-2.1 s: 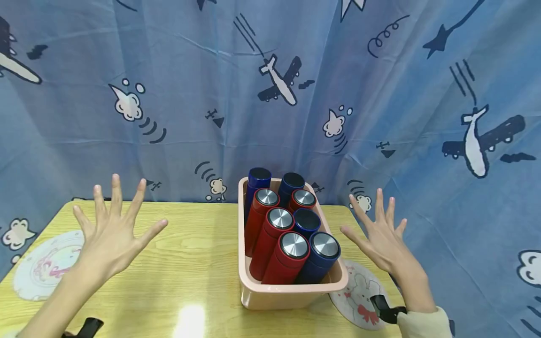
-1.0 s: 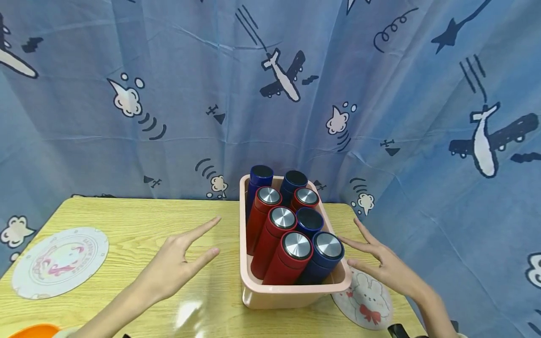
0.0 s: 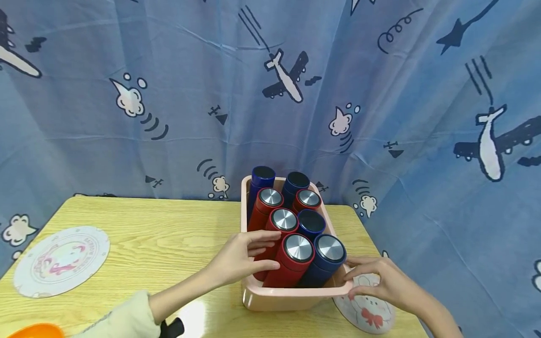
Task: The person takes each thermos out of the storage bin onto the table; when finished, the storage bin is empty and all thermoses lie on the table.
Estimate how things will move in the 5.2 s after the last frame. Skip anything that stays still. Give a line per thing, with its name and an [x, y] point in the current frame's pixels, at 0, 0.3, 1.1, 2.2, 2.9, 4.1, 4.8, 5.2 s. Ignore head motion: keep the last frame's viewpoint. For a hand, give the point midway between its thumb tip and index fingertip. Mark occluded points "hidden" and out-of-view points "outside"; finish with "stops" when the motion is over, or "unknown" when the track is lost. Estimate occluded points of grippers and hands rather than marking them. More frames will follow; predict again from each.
red thermos with silver lid: [291, 261] [291, 261] [294, 268] [288, 260] [283, 249] [269, 226] [223, 233] [208, 240]
left hand: [290, 248] [298, 248] [306, 258] [306, 244] [299, 227] [284, 188] [227, 194] [216, 209]

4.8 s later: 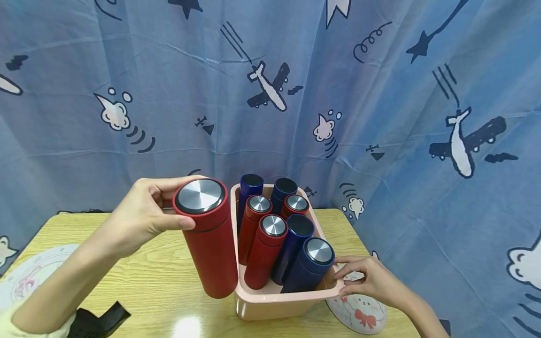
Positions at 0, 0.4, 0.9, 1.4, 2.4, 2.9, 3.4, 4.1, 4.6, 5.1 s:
red thermos with silver lid: [210, 238] [194, 247] [193, 264] [199, 257] [203, 234] [206, 220] [206, 212] stops
left hand: [213, 200] [203, 216] [207, 240] [209, 235] [213, 210] [216, 197] [214, 190] [212, 187] [198, 183] [187, 186]

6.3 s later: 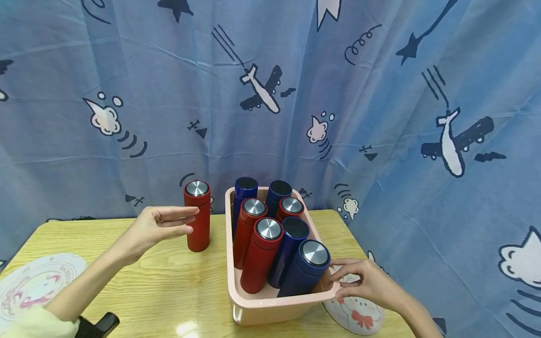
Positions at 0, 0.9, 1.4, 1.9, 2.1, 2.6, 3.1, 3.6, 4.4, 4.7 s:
red thermos with silver lid: [261, 254] [261, 254] [261, 254] [264, 259] [265, 259] [264, 258] [261, 260] [258, 256] [256, 240] [255, 234]
left hand: [205, 219] [256, 227] [268, 228] [274, 235] [278, 238] [282, 237] [277, 234] [274, 227] [270, 209] [269, 197]

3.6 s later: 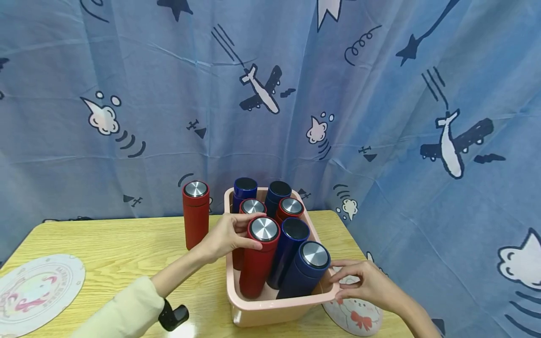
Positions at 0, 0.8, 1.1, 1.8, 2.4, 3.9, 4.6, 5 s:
red thermos with silver lid: [258, 257] [255, 241] [255, 235] [243, 230] [209, 233] [170, 258] [162, 248] [159, 238]
left hand: [274, 228] [270, 210] [269, 198] [253, 180] [215, 184] [178, 231] [169, 219] [165, 209]

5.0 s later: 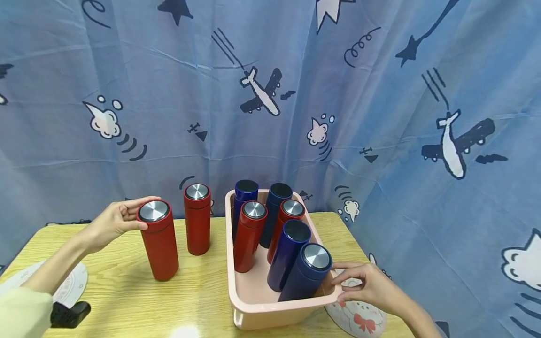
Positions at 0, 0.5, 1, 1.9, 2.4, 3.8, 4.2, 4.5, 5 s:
red thermos with silver lid: [160, 240] [162, 227] [162, 223] stops
left hand: [166, 211] [167, 201] [169, 198] [157, 198] [136, 200] [167, 224] [196, 227] [213, 228] [237, 223]

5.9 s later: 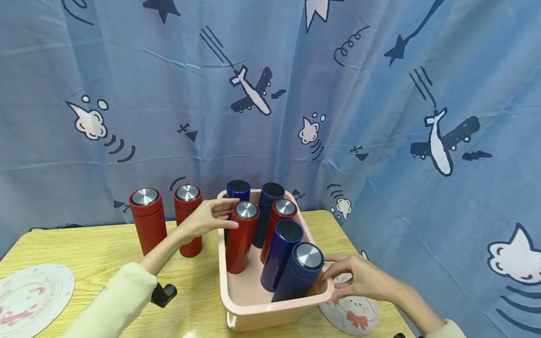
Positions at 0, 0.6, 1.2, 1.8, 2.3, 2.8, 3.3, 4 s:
left hand: [247, 211] [256, 210] [256, 211] [256, 212] [255, 214] [256, 211] [254, 205] [260, 191]

